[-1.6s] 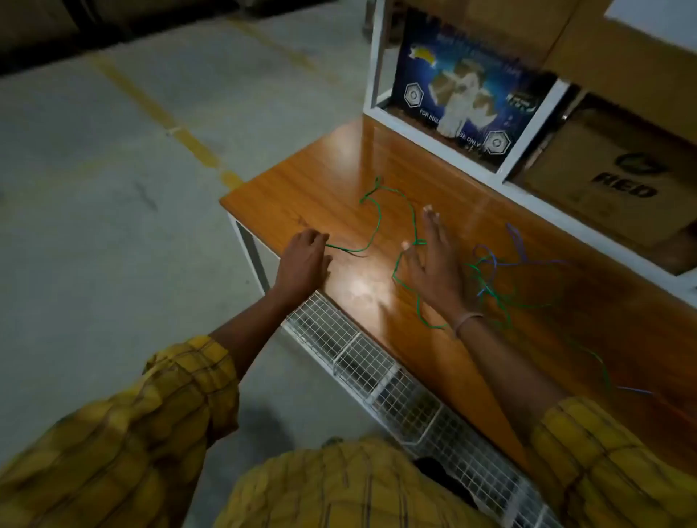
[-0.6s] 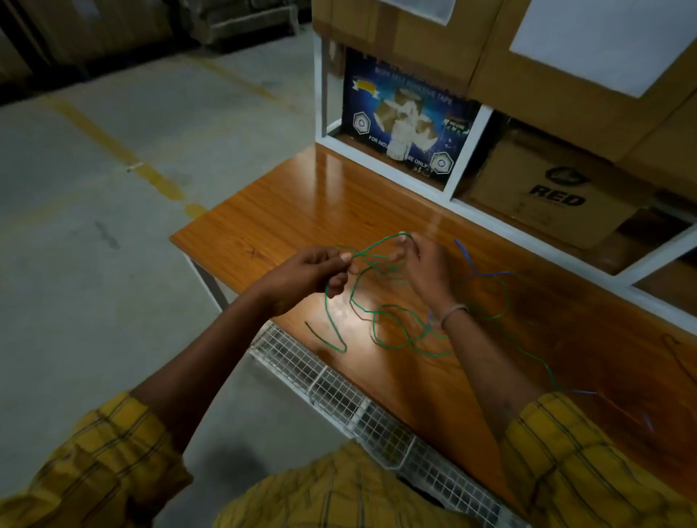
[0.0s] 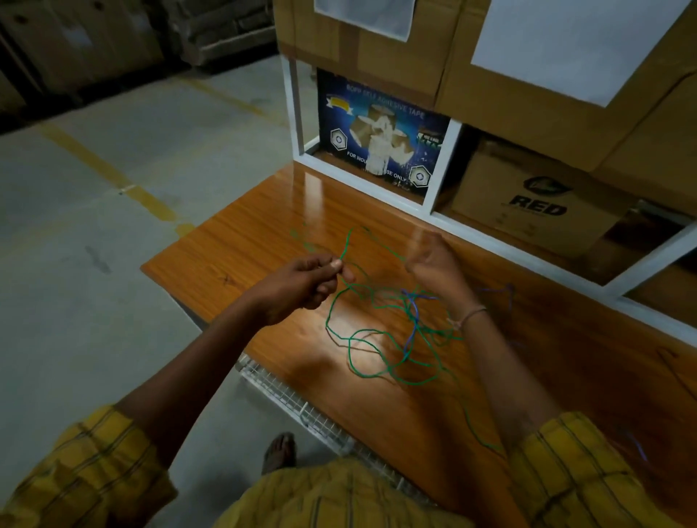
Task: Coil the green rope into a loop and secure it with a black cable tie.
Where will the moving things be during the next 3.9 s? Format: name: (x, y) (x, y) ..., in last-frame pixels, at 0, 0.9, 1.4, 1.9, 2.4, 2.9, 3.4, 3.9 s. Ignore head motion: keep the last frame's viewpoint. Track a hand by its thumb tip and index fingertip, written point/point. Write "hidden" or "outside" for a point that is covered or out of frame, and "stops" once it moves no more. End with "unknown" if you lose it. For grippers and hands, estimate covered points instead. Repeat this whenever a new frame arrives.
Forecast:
green rope: (376, 321) (326, 278) (381, 303) (366, 314) (386, 308) (382, 297) (374, 296) (373, 301)
left hand: (336, 263)/(349, 280) (352, 174)/(364, 165) (363, 212)/(387, 219) (383, 199)/(400, 198) (390, 229)/(397, 234) (382, 228)/(395, 249) (372, 216)/(374, 222) (380, 199)/(388, 205)
right hand: (405, 265)/(413, 249) (317, 269)/(318, 266) (434, 198)/(410, 202) (378, 256)/(366, 270) (398, 249)/(390, 255) (463, 212)/(427, 234) (422, 241)/(424, 238) (401, 241)/(398, 250)

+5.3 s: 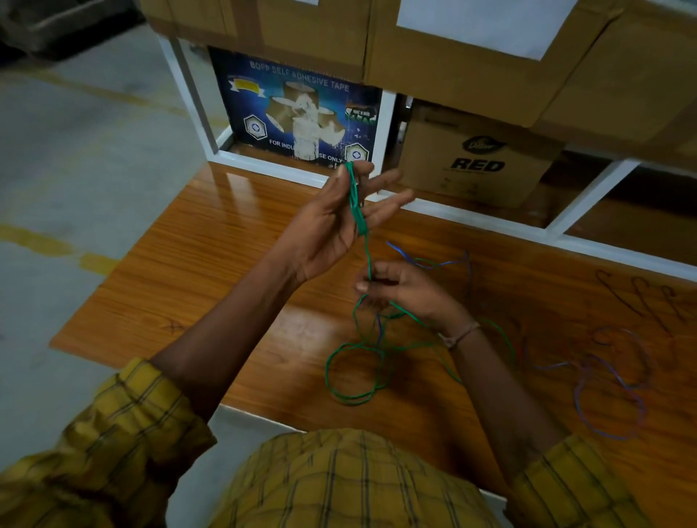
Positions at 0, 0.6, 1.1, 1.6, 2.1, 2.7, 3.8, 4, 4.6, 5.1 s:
green rope: (367, 294) (376, 288) (366, 278) (354, 228) (343, 205) (375, 244) (365, 214) (380, 212) (374, 217) (344, 170)
left hand: (350, 171)/(380, 175) (353, 222)/(350, 233) (356, 226)/(354, 244) (337, 156)/(352, 171) (365, 222)/(354, 218) (368, 247)/(359, 258) (368, 205)/(370, 205) (369, 210)/(368, 231) (365, 197)/(374, 222) (370, 169)/(371, 174)
right hand: (360, 290)/(358, 286) (396, 241)/(387, 252) (387, 236)/(394, 245) (376, 265)/(357, 244) (369, 246)/(360, 259) (403, 208)/(400, 228) (416, 231)/(408, 238) (460, 195)/(437, 201) (432, 211)/(417, 209) (368, 264)/(362, 278)

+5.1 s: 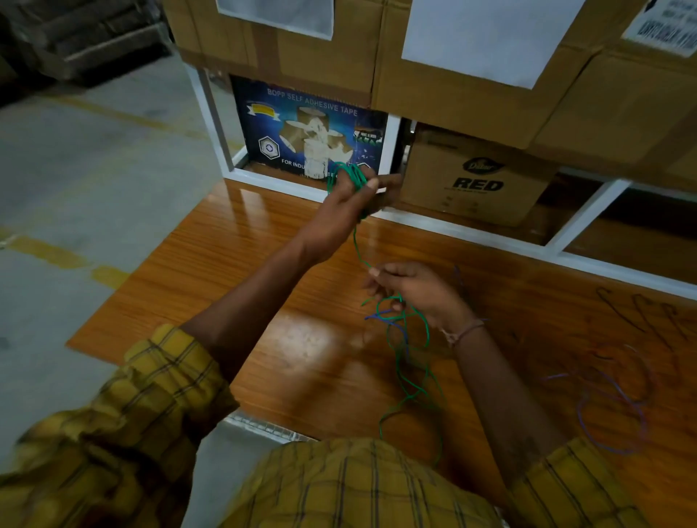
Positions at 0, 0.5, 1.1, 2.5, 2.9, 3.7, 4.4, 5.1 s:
green rope: (352, 183) (353, 209) (339, 203) (358, 195) (383, 215) (366, 179) (367, 220) (352, 226)
blue cord: (388, 317) (388, 317) (388, 317) (411, 298) (408, 288) (378, 330) (395, 296) (364, 294)
left hand: (376, 182)/(376, 187) (378, 242)/(365, 231) (356, 210)/(346, 214) (388, 209)/(380, 209) (401, 225)/(391, 243) (380, 169)/(388, 173) (381, 230)/(369, 242) (351, 210)/(339, 225)
right hand: (373, 272)/(367, 285) (400, 267)/(398, 244) (400, 237)/(392, 257) (389, 251)/(384, 265) (451, 205)/(439, 211) (369, 296)/(365, 298) (420, 274)/(412, 253) (439, 260)/(430, 274)

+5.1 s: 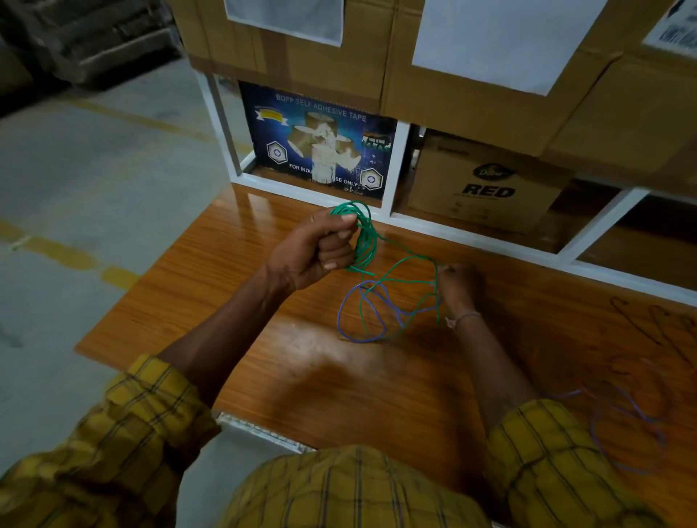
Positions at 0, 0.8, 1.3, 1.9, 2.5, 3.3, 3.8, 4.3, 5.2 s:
green rope: (359, 234) (389, 226) (391, 206) (368, 208) (404, 237) (381, 215) (361, 229) (364, 227) (367, 231)
blue cord: (372, 307) (372, 307) (372, 307) (414, 312) (392, 329) (392, 323) stops
left hand: (359, 220)/(347, 235) (386, 200)/(384, 217) (385, 175)/(419, 178) (396, 233)/(376, 230) (418, 237)/(411, 259) (404, 240)/(392, 229) (367, 236)/(368, 246) (375, 232)/(374, 244) (379, 246)/(374, 249)
right hand: (448, 269)/(438, 283) (444, 227)/(421, 247) (408, 254)/(396, 272) (436, 237)/(426, 245) (422, 236)/(418, 244) (418, 254)/(411, 261) (465, 255)/(454, 262) (377, 265)/(380, 262) (427, 252)/(422, 256)

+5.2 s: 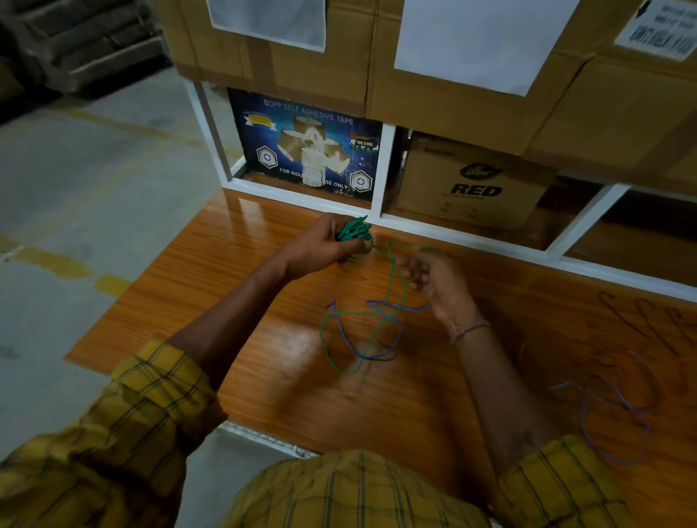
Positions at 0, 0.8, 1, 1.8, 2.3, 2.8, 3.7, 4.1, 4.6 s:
green rope: (355, 232) (343, 195) (331, 175) (367, 209) (359, 186) (366, 212) (355, 185) (372, 201) (378, 200)
left hand: (366, 246)/(362, 250) (343, 182)/(349, 192) (320, 156)/(327, 163) (373, 189)/(381, 207) (363, 166)/(384, 170) (386, 221)/(360, 231) (356, 167)/(376, 183) (386, 204)/(386, 234) (363, 162)/(402, 185)
right hand: (414, 252)/(410, 256) (412, 290)/(408, 284) (425, 302)/(419, 304) (436, 207)/(421, 212) (377, 248)/(377, 269) (408, 245)/(414, 236) (366, 274)/(369, 269) (443, 192)/(427, 204) (398, 246)/(393, 264)

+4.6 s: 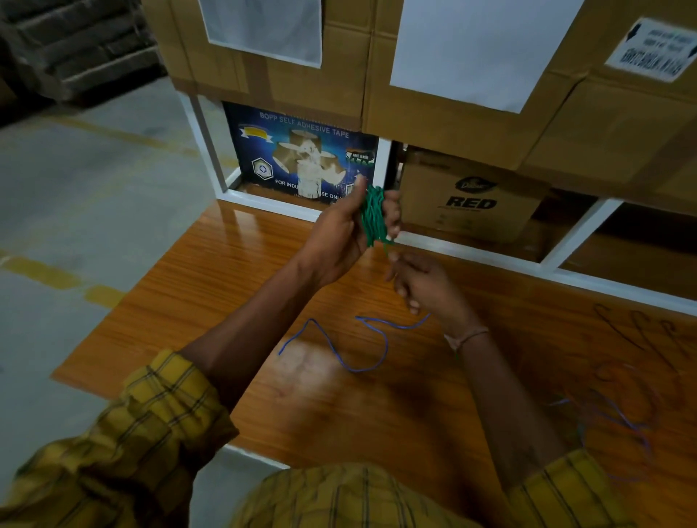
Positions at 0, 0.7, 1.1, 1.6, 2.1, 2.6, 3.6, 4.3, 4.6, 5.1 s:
green rope: (375, 216) (383, 239) (378, 221) (368, 240) (382, 234) (351, 236) (367, 281) (375, 248) (386, 253) (418, 268)
left hand: (360, 179)/(399, 201) (387, 235)/(387, 264) (366, 183)/(405, 218) (396, 245)/(382, 270) (376, 208)/(404, 242) (363, 215)/(371, 264) (372, 237)/(375, 291) (360, 210)/(383, 244) (377, 218)/(394, 252) (419, 230)/(425, 270)
right hand: (394, 261)/(390, 280) (448, 206)/(436, 220) (391, 265)/(382, 281) (423, 246)/(421, 260) (413, 255)/(407, 268) (405, 253)/(395, 270) (409, 252)/(408, 256) (397, 273)/(387, 275) (419, 245)/(410, 268) (439, 256)/(427, 247)

